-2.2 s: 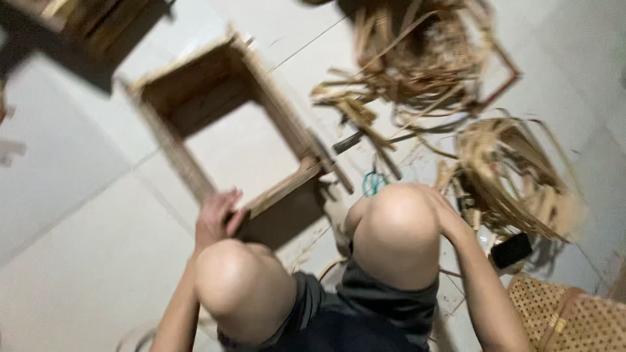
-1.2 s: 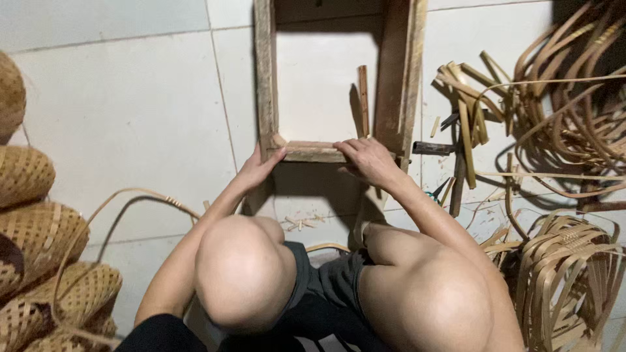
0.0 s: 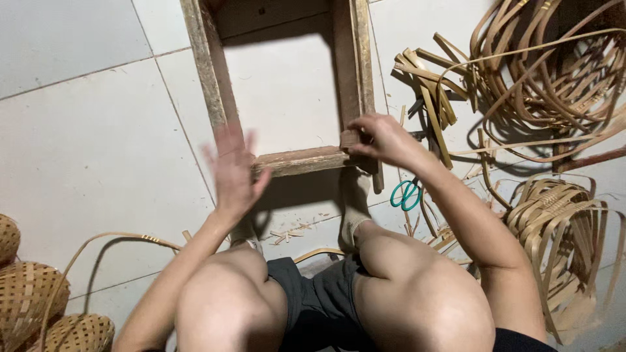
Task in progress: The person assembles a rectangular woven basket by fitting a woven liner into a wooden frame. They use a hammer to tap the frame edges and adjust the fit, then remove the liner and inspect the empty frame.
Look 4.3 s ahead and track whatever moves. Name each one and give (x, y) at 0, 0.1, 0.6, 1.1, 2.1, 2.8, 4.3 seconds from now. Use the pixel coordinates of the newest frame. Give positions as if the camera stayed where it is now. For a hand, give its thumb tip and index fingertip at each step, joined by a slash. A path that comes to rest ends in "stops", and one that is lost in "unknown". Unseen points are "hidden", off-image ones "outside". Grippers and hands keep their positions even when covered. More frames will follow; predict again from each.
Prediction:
rectangular wooden frame: (284, 73) (284, 73) (282, 71) (286, 70) (290, 55) (293, 51) (292, 88)
reddish wooden corner wedge: (349, 140) (346, 143) (349, 142) (351, 141) (353, 139) (354, 135) (354, 165)
left hand: (273, 171)/(248, 132) (309, 182)/(303, 132) (333, 170)/(347, 141) (253, 139)/(198, 93) (256, 177)/(233, 145) (258, 173)/(232, 140) (254, 205)/(243, 170)
right hand: (351, 148)/(348, 126) (352, 159)/(352, 134) (360, 167)/(366, 124) (357, 167)/(357, 135) (361, 161)/(362, 135) (361, 160)/(360, 131) (359, 193)/(361, 165)

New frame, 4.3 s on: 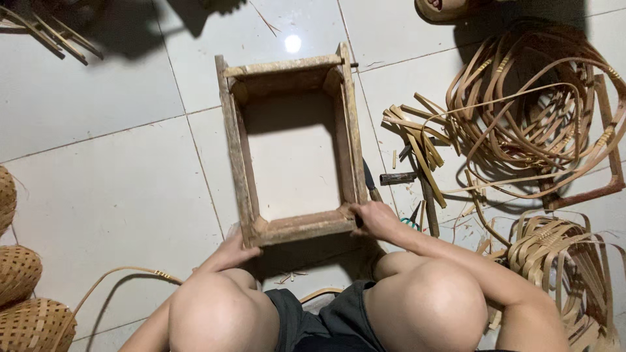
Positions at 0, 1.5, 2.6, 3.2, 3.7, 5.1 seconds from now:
rectangular wooden frame: (293, 149) (290, 154) (290, 159) (292, 164) (292, 167) (288, 182)
reddish wooden corner wedge: (347, 210) (334, 182) stops
left hand: (259, 250)/(250, 219) (306, 85)/(302, 71) (198, 57)/(194, 69) (230, 79)/(222, 80) (230, 82)/(215, 82) (226, 88)/(217, 86)
right hand: (354, 235)/(354, 210) (337, 102)/(354, 62) (326, 103)/(343, 69) (325, 103)/(346, 69) (328, 106)/(345, 75) (363, 96)/(350, 95)

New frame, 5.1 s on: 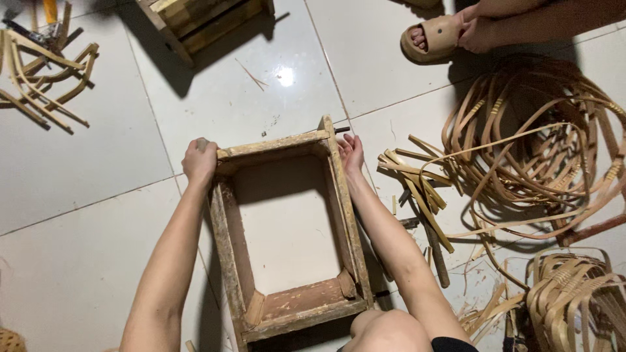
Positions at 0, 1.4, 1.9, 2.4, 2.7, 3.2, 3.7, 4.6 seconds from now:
left hand: (213, 143)/(204, 140) (217, 143)/(196, 137) (215, 145)/(200, 140) (213, 144)/(188, 139) (215, 142)/(194, 138) (213, 143)/(197, 140) (214, 146)/(206, 146) (219, 142)/(222, 151)
right hand: (359, 130)/(345, 129) (356, 134)/(342, 130) (356, 134)/(341, 132) (352, 132)/(342, 128) (358, 136)/(346, 132) (356, 135)/(344, 132) (352, 137)/(353, 132) (329, 131)/(338, 113)

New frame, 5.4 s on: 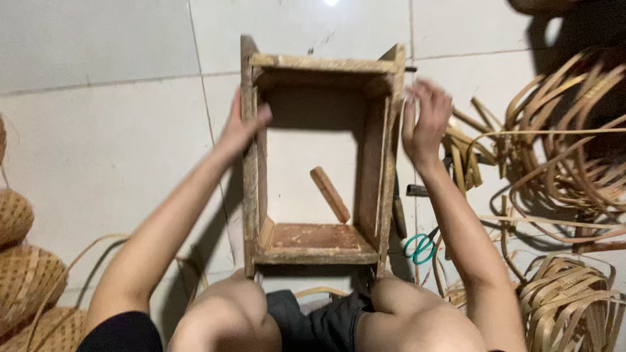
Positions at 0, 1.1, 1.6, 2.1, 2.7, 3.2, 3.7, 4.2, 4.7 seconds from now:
rectangular wooden frame: (321, 161) (304, 154) (302, 125) (310, 109) (313, 113) (307, 123) (302, 119) (302, 117) (307, 116)
reddish wooden corner wedge: (330, 195) (342, 223) (340, 195) hidden hidden (363, 197) stops
left hand: (269, 118)/(234, 94) (253, 266)/(240, 239) (242, 224)/(226, 183) (245, 195)/(233, 175) (280, 202)/(241, 166) (241, 194)/(198, 166) (236, 208)/(230, 194) (236, 208)/(235, 199) (238, 205)/(238, 201)
right hand: (407, 105)/(405, 96) (351, 254)/(352, 234) (353, 209)/(349, 197) (351, 202)/(358, 183) (344, 217)/(345, 186) (409, 213)/(396, 199) (392, 222)/(379, 211) (394, 223)/(385, 216) (398, 221)/(383, 211)

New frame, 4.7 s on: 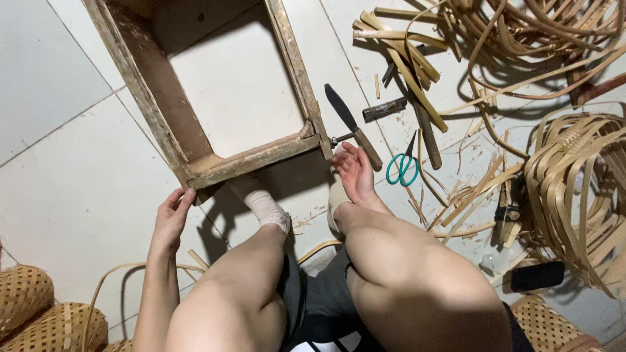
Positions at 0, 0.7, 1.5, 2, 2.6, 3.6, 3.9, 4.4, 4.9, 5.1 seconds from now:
rectangular wooden frame: (215, 70) (215, 69) (208, 50) (207, 43) (209, 46) (199, 34) (207, 45) stops
left hand: (190, 190)/(192, 187) (188, 189)/(192, 187) (190, 188)/(192, 183) (188, 184)/(190, 179) (188, 184)/(188, 178) (199, 192)/(185, 172) (201, 193)/(185, 174) (194, 189)/(184, 177) (192, 178)/(185, 177) (193, 176)/(184, 176)
right hand: (358, 139)/(340, 136) (353, 133)/(339, 120) (354, 122)/(340, 110) (362, 130)/(347, 121) (360, 127)/(343, 124) (360, 122)/(338, 121) (358, 122)/(347, 126) (353, 127)/(342, 125) (356, 129)/(343, 125) (355, 124)/(339, 124)

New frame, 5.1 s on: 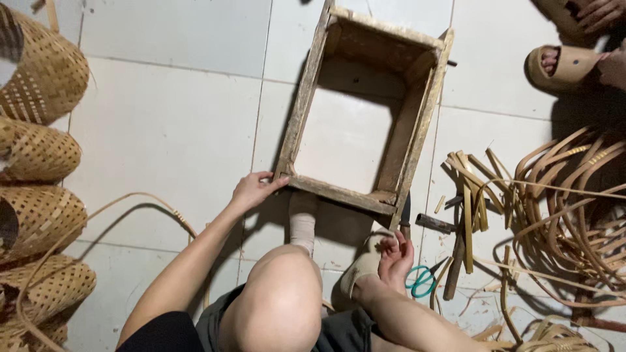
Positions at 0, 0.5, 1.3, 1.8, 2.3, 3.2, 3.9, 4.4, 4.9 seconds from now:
rectangular wooden frame: (364, 113) (367, 105) (371, 100) (371, 97) (367, 112) (354, 115) (359, 124) (361, 129) (365, 132)
dark metal socket tube: (435, 224) (435, 224) (435, 224) (435, 224) (435, 224) (447, 230) (443, 242) (428, 243) (415, 243)
left hand: (286, 180)/(268, 174) (285, 177)/(270, 173) (281, 190)/(283, 177) (281, 188)/(280, 170) (280, 190)/(278, 170) (271, 186)/(273, 170) (274, 200)/(273, 197) (277, 203)/(278, 197) (278, 207)/(280, 202)
right hand: (410, 234)/(397, 225) (411, 235)/(397, 225) (414, 233)/(401, 225) (405, 230)/(410, 222) (397, 228)/(403, 212) (431, 228)/(434, 220) (422, 249)/(422, 236) (393, 240)/(396, 230) (415, 266)/(416, 239)

